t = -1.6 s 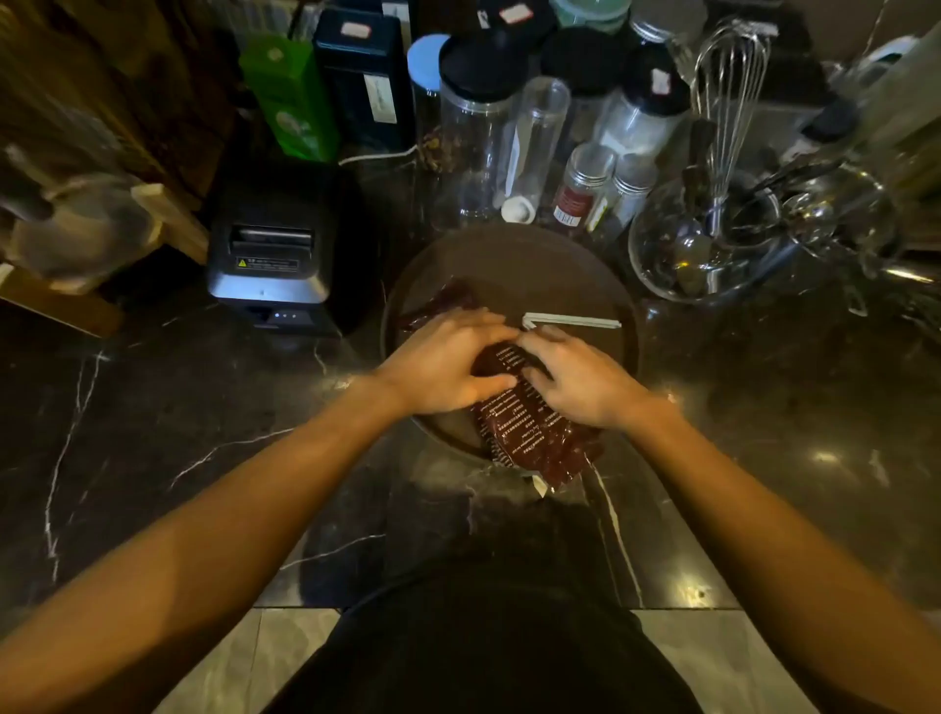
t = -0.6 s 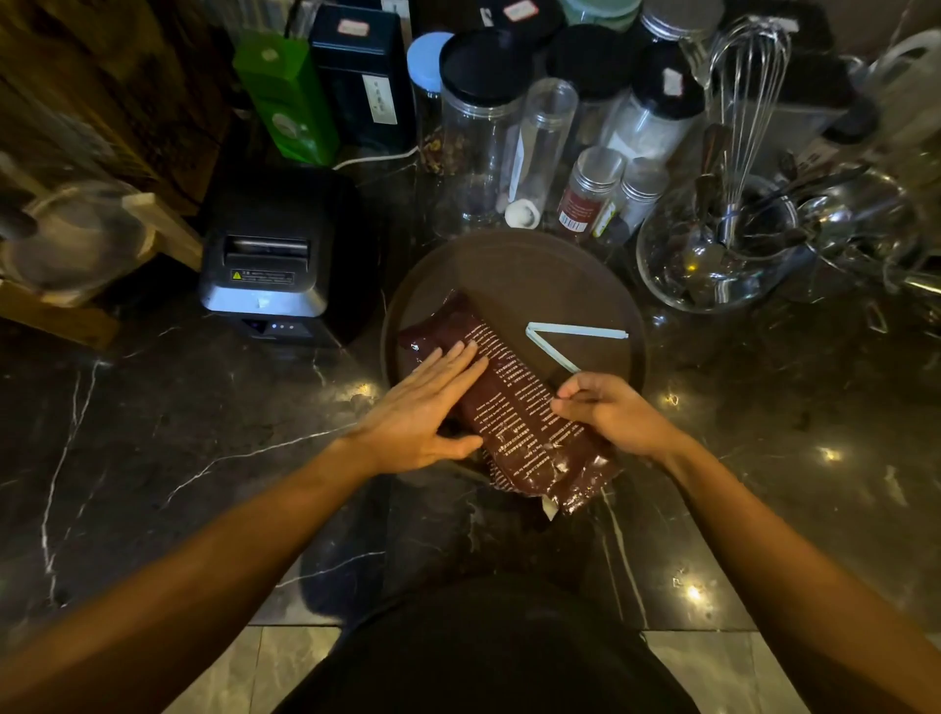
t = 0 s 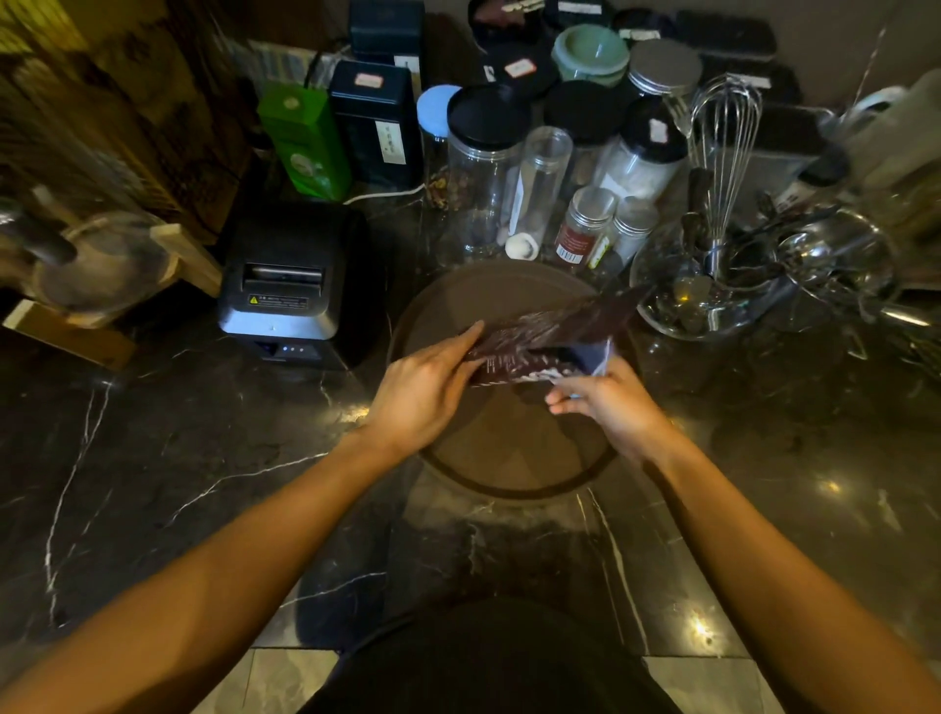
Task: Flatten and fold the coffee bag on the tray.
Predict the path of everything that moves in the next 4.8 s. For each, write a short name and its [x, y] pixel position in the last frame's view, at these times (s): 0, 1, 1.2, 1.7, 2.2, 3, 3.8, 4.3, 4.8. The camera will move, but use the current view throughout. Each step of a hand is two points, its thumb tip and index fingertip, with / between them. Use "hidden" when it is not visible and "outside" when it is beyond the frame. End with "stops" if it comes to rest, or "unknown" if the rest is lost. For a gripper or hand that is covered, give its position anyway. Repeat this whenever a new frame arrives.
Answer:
dark red coffee bag: [547, 342] [510, 307] [494, 293] [493, 292] [496, 299] [482, 301] [492, 294] [513, 320] [515, 324]
left hand: [475, 363]/[475, 322] [481, 331]/[489, 337] [470, 323]/[476, 322] [477, 322]/[479, 316] [475, 324]/[486, 317] [472, 299]/[486, 314] [461, 295]/[459, 285] [483, 324]/[481, 314] [482, 312]/[491, 322]
right hand: [552, 377]/[546, 361] [532, 371]/[515, 356] [532, 367]/[514, 370] [532, 388]/[521, 382] [527, 381]/[520, 379] [458, 413]/[512, 379] [512, 392]/[515, 381] [518, 401]/[515, 386] [533, 356]/[522, 362]

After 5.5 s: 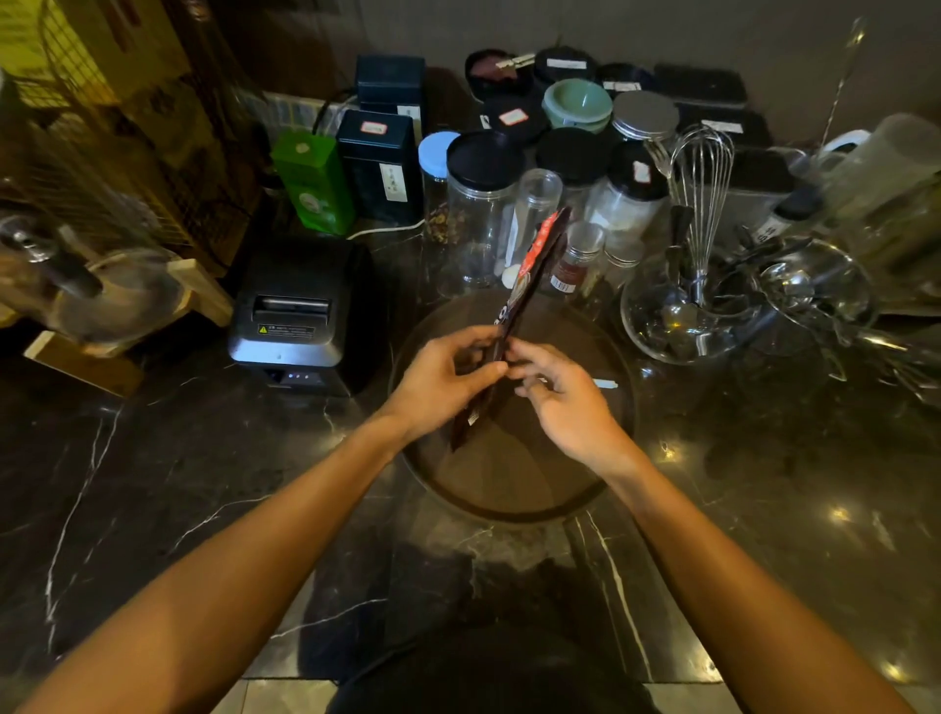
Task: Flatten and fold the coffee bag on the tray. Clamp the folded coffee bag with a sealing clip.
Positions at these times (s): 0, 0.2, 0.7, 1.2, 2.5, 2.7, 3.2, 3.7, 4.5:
dark red coffee bag: [509, 321] [524, 308] [511, 328] [514, 364] [500, 406] [489, 401] [479, 392] stops
light blue sealing clip: [601, 384] [601, 384] [601, 384] [601, 384] [601, 384] [601, 384] [565, 383] [545, 377] [516, 346]
left hand: [496, 363]/[505, 329] [472, 334]/[490, 321] [470, 342]/[486, 346] [473, 339]/[489, 324] [472, 374]/[465, 390] [461, 365]/[454, 380] [448, 360]/[448, 375] [452, 356]/[454, 368] [454, 368]/[458, 341]
right hand: [526, 377]/[503, 344] [529, 347]/[534, 331] [546, 344]/[548, 357] [548, 349]/[543, 339] [524, 367]/[534, 375] [553, 362]/[558, 374] [535, 419]/[541, 396] [543, 418]/[546, 400] [555, 374]/[555, 378]

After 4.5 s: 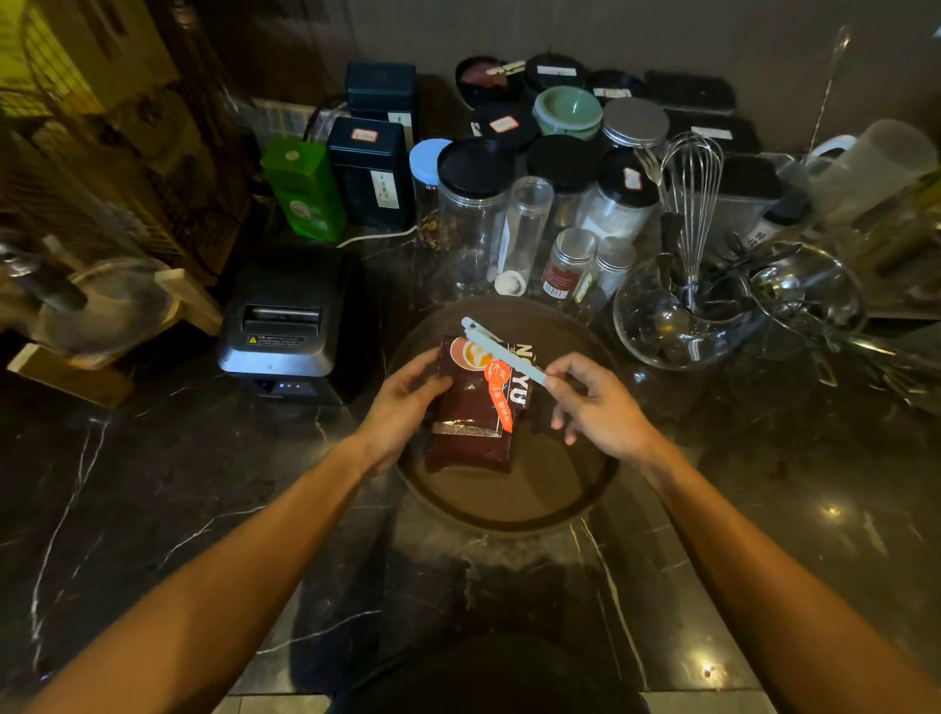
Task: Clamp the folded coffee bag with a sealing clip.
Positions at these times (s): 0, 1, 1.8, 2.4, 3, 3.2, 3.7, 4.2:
dark red coffee bag: [475, 403] [480, 408] [483, 414] [492, 419] [496, 424] [496, 423] [499, 405] [497, 416]
light blue sealing clip: [507, 355] [484, 377] [487, 395] [496, 390] [496, 395] [496, 394] [506, 377] [513, 393]
left hand: [446, 376]/[450, 349] [455, 383]/[450, 364] [459, 390]/[434, 360] [478, 401]/[441, 361] [458, 392]/[459, 390] [461, 388]/[455, 390] [480, 370]/[473, 354] [497, 361]/[498, 356]
right hand: [547, 381]/[547, 385] [532, 387]/[537, 367] [523, 404]/[515, 398] [529, 400]/[522, 397] [531, 404]/[523, 402] [532, 401]/[526, 402] [536, 387]/[530, 375] [505, 358]/[505, 358]

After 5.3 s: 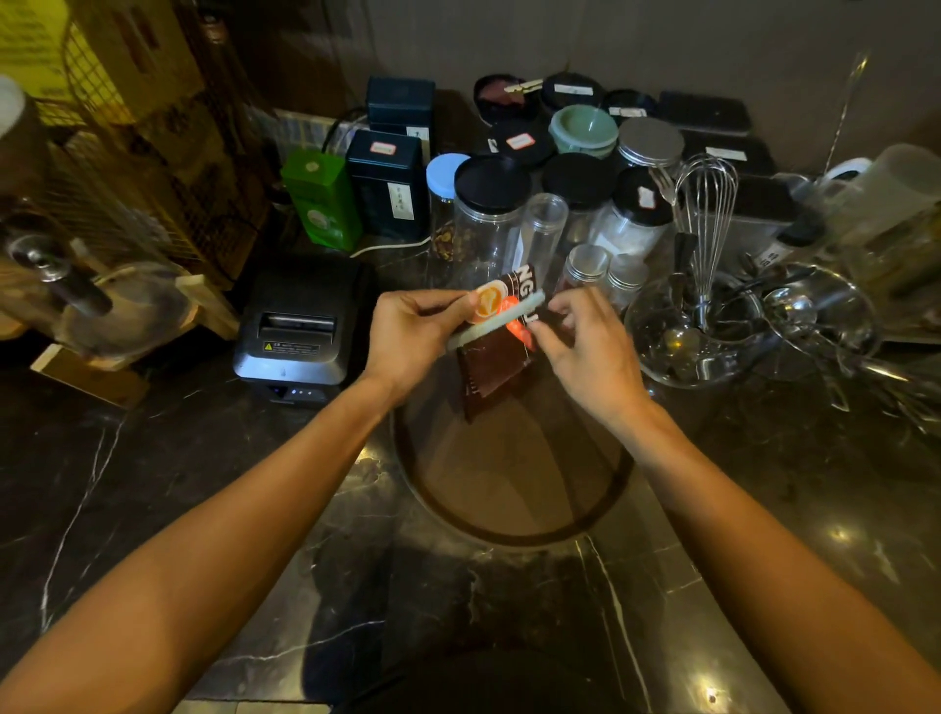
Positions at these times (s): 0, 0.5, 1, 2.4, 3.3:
dark red coffee bag: [496, 346] [501, 320] [510, 330] [513, 307] [511, 306]
light blue sealing clip: [496, 321] [502, 312] [521, 302] [516, 281] [519, 278]
left hand: [475, 299]/[478, 295] [497, 285]/[489, 290] [477, 311]/[461, 292] [491, 331]/[483, 306] [497, 394]/[482, 362]
right hand: [530, 328]/[549, 312] [468, 377]/[515, 337] [515, 353]/[518, 330] [522, 332]/[532, 312] [523, 398]/[534, 370]

